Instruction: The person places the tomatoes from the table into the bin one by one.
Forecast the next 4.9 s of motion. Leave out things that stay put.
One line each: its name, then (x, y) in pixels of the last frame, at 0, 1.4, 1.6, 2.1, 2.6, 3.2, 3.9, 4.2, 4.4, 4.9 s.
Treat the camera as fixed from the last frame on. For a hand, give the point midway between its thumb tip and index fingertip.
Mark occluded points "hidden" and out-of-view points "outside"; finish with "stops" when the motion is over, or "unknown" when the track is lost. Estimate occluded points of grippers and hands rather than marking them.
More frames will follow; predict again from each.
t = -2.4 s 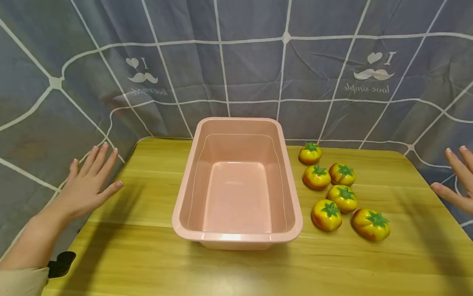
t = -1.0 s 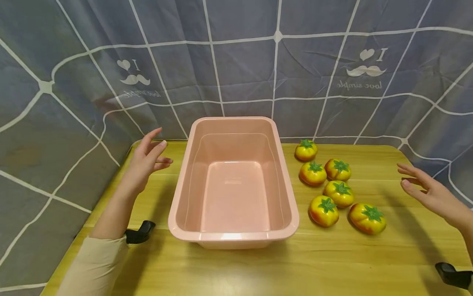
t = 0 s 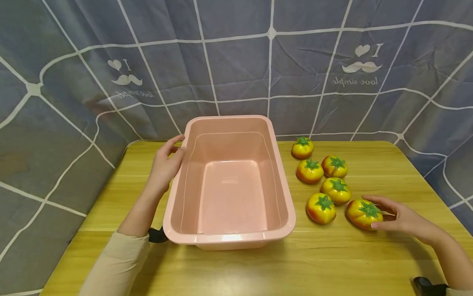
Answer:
yellow-red tomato: (364, 214) (366, 198) (364, 190) (344, 169) (320, 147) (291, 127) (248, 110) (229, 113) (221, 117) (215, 130)
right hand: (366, 210) (367, 195) (364, 188) (346, 166) (321, 146) (291, 124) (248, 107) (230, 110) (221, 115) (215, 128)

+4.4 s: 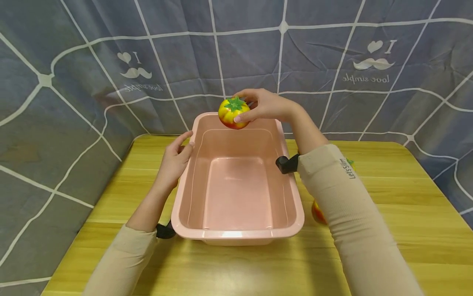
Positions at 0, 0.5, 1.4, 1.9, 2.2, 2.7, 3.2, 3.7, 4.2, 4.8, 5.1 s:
yellow-red tomato: (234, 113) (226, 125) (227, 166) stops
yellow-red tomato: (342, 165) (342, 165) (342, 165) (342, 165) (342, 165) (342, 165) (342, 165) (342, 165) (344, 162) (347, 146) (340, 137)
right hand: (231, 110) (224, 124) (248, 94) (326, 111) (347, 135) (351, 156) (345, 161) (341, 161) (344, 158) (347, 143) (339, 133)

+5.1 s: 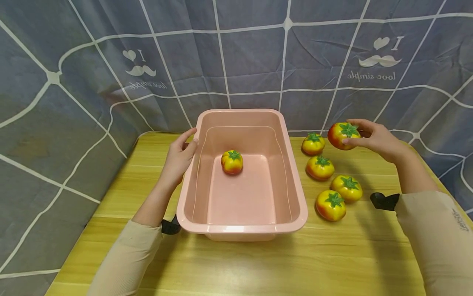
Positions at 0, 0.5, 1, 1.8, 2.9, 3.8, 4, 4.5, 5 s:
yellow-red tomato: (344, 136) (319, 122) (291, 114) (259, 125) (260, 184) stops
right hand: (343, 132) (317, 117) (287, 111) (256, 121) (280, 118) (339, 146) (345, 155) (350, 170) (349, 180)

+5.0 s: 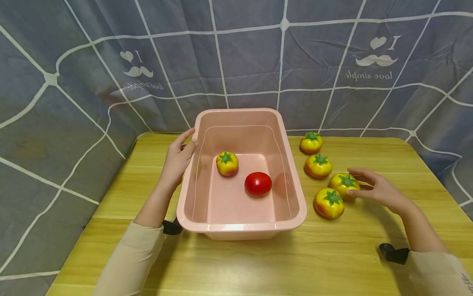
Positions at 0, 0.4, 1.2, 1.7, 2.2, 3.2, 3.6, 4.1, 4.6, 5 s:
yellow-red tomato: (344, 186) (344, 186) (347, 185) (349, 168) (345, 152) (313, 130) (298, 126) (283, 122) (269, 125) (265, 127)
right hand: (347, 181) (345, 184) (352, 178) (354, 162) (349, 146) (316, 124) (300, 121) (284, 118) (269, 120) (265, 123)

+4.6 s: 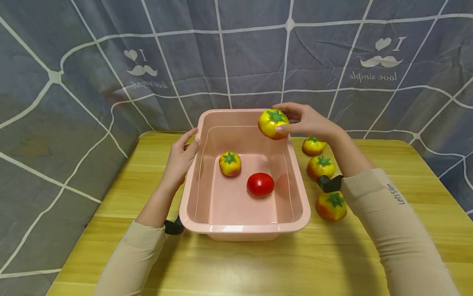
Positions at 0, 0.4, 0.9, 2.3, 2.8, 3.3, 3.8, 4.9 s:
yellow-red tomato: (274, 124) (270, 127) (269, 127) (246, 170) stops
yellow-red tomato: (321, 169) (321, 169) (321, 169) (321, 169) (321, 169) (321, 169) (321, 170) (325, 141)
right hand: (273, 119) (269, 123) (268, 123) (328, 153) (328, 163) (324, 166) (322, 167) (327, 140)

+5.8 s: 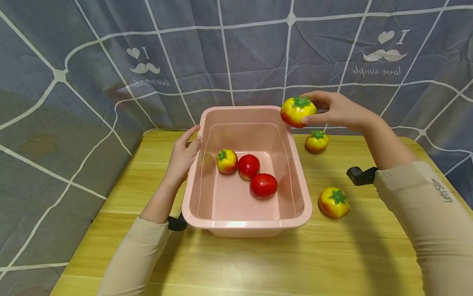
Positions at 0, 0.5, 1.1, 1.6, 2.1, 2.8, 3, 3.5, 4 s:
yellow-red tomato: (298, 112) (276, 108) (249, 104) (235, 105) (221, 129) (242, 203) stops
right hand: (299, 110) (276, 105) (250, 103) (235, 106) (223, 129) (227, 139) (229, 128) (279, 105) (328, 130)

